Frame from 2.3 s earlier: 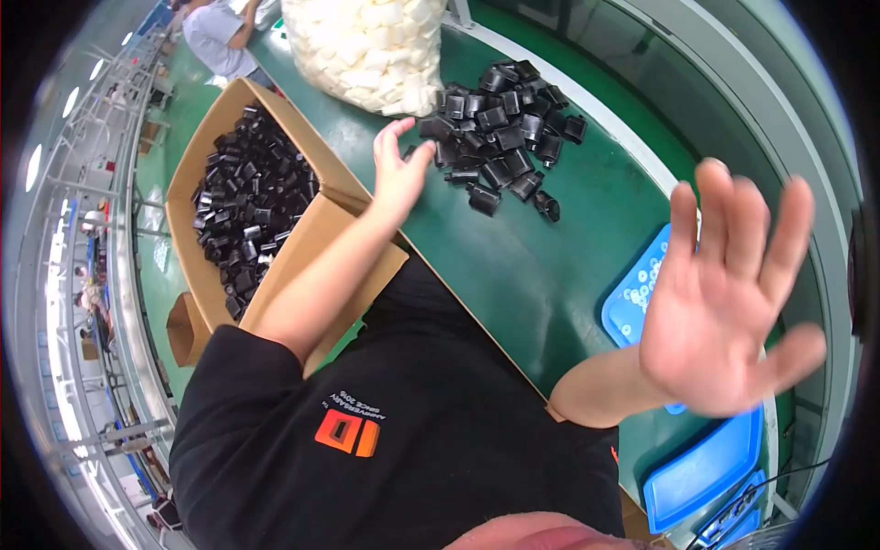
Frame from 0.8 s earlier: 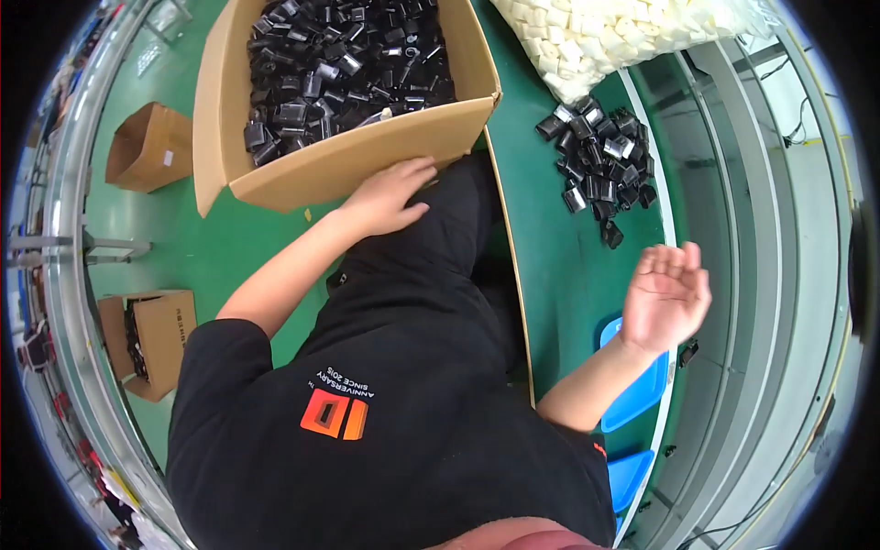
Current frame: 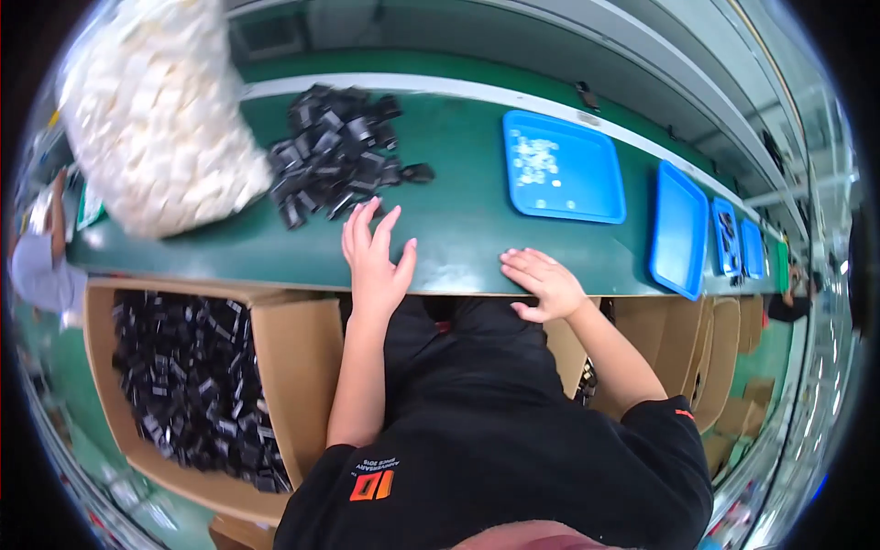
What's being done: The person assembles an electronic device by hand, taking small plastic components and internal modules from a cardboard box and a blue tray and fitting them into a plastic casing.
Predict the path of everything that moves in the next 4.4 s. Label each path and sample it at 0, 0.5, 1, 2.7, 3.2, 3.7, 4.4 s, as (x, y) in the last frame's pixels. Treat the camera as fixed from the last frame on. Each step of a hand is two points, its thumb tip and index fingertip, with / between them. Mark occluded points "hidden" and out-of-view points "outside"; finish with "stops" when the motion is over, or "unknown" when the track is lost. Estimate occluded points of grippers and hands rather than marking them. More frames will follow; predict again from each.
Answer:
left hand: (409, 244)/(396, 212) (485, 208)/(492, 185) (496, 206)/(499, 190) (492, 205)/(494, 187) (489, 201)/(493, 185) (468, 194)/(477, 181) (467, 125)/(463, 104)
right hand: (518, 303)/(506, 267) (512, 300)/(513, 257) (743, 387)/(766, 363) unknown

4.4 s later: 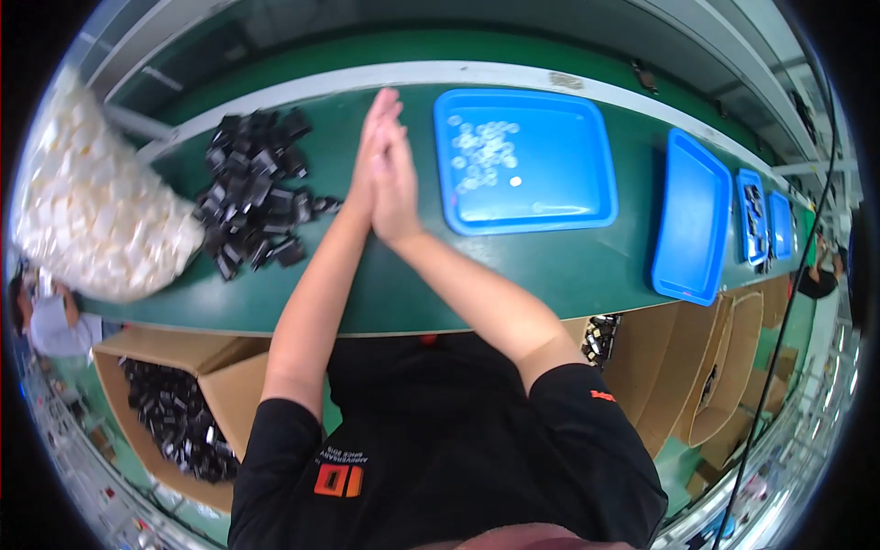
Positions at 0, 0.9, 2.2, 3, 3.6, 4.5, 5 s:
left hand: (384, 126)/(387, 92) (374, 111)/(392, 93) (417, 129)/(430, 121) (405, 117)/(423, 118) (401, 119)/(418, 119) (403, 118)/(420, 117) (399, 114)/(424, 101)
right hand: (379, 156)/(385, 119) (327, 178)/(344, 145) (417, 146)/(410, 132) (414, 146)/(406, 131) (412, 137)/(402, 121) (411, 141)/(405, 121) (422, 181)/(433, 94)

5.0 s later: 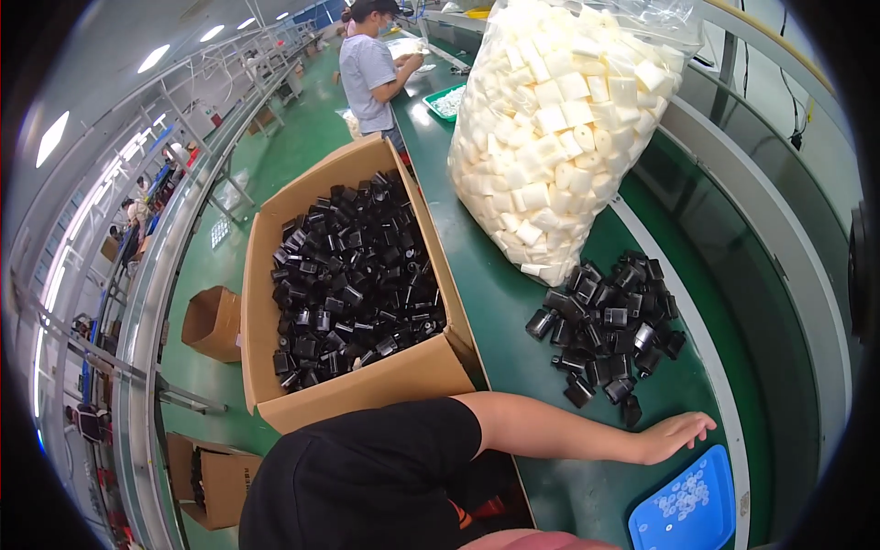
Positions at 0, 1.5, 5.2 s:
left hand: (700, 422)/(709, 428) (703, 438)/(701, 452) (699, 440)/(700, 453)
right hand: (714, 514)/(751, 484) (749, 530)/(786, 497) unknown

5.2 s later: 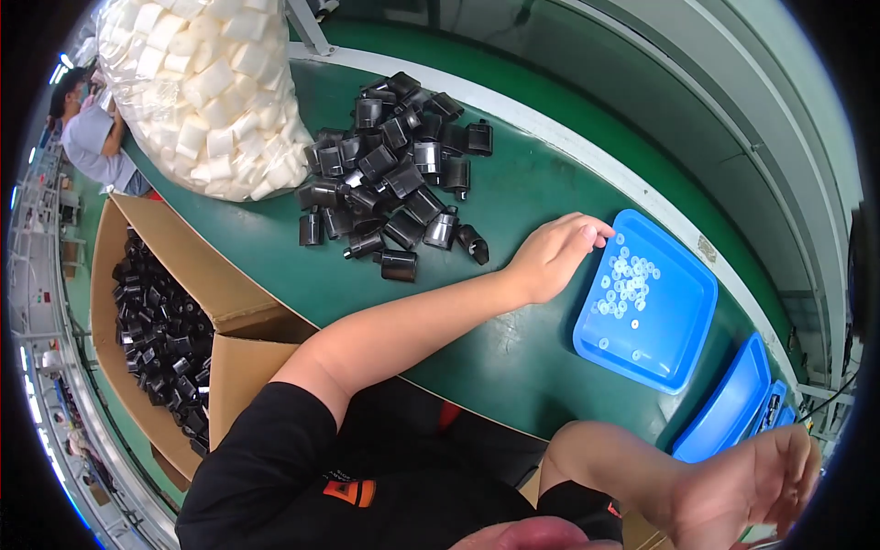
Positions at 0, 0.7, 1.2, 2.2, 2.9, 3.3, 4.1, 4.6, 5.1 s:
black plastic casing: (473, 243) (470, 225) (466, 212) hidden hidden hidden hidden hidden hidden
black plastic casing: hidden hidden hidden hidden (145, 347) (239, 285) (413, 234) (483, 218) (483, 218)
left hand: (591, 226)/(607, 235) (541, 165)/(564, 168) (511, 139)/(524, 125) (163, 278)/(162, 266) (172, 328)/(155, 309) (259, 295)/(236, 231) (371, 211)/(372, 172) (156, 295)/(157, 282) (181, 332)/(166, 318)

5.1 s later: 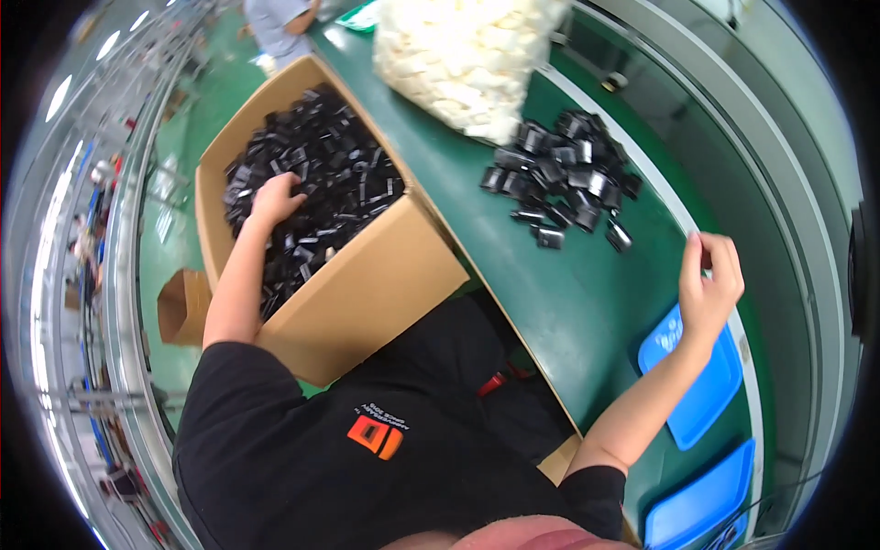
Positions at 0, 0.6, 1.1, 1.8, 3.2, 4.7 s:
black plastic casing: (298, 190) (546, 129) (572, 149) (586, 167) (578, 238) (578, 186)
white and gold internal module: (615, 81) (615, 81) (615, 81) (615, 81) (673, 140) (621, 213)
left hand: (302, 197)/(295, 178) (538, 151)/(555, 93) (569, 166)/(587, 133) (587, 184)/(600, 152) (563, 242)/(590, 228) (601, 202)/(616, 185)
right hand: (697, 236)/(698, 240) (650, 266)/(651, 255) (673, 285)/(674, 280) (697, 343)/(715, 331) (670, 127)/(687, 145) (619, 208)/(628, 191)

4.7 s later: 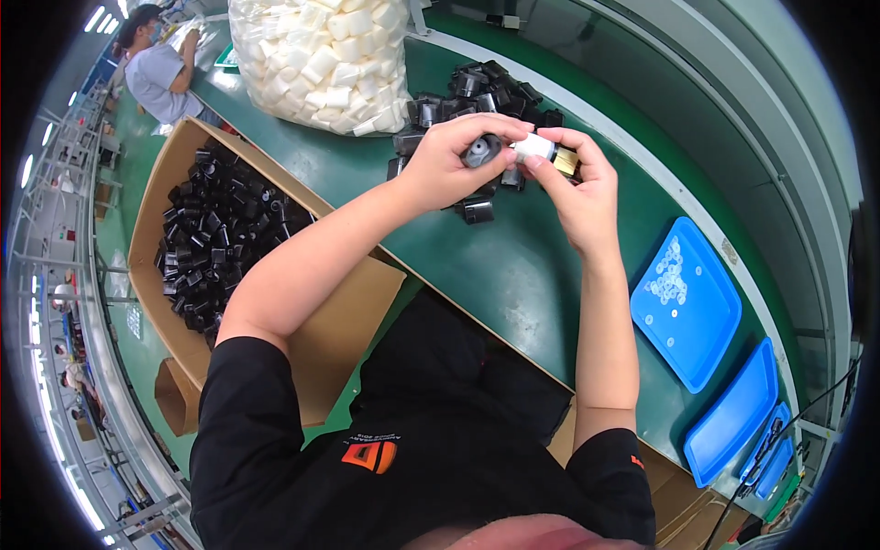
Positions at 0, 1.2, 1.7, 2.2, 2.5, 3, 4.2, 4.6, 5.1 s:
black plastic casing: (480, 151) (518, 164) (546, 179) (566, 207) (566, 209) (555, 190) (658, 126) (682, 159) (698, 185)
white and gold internal module: (549, 154) (576, 165) (583, 177) hidden hidden hidden hidden hidden (705, 180)
white and gold internal module: (505, 21) (505, 21) (505, 21) (505, 21) (505, 21) (505, 21) (505, 21) (505, 21) (595, 56)
left hand: (513, 159)/(524, 134) (527, 185)/(545, 132) (539, 209)/(560, 152) (562, 229)/(577, 176) (563, 243)/(580, 181) (554, 223)/(572, 166) (349, 226)/(336, 164) (250, 261)/(240, 235) (259, 251)/(248, 237)
right hand: (535, 159)/(541, 135) (552, 169)/(558, 147) (572, 173)/(561, 148) (570, 188)/(559, 180) (577, 187)/(568, 179) (590, 190)/(550, 154) (645, 145)/(650, 119) (682, 159)/(691, 138) (594, 83)/(594, 69)

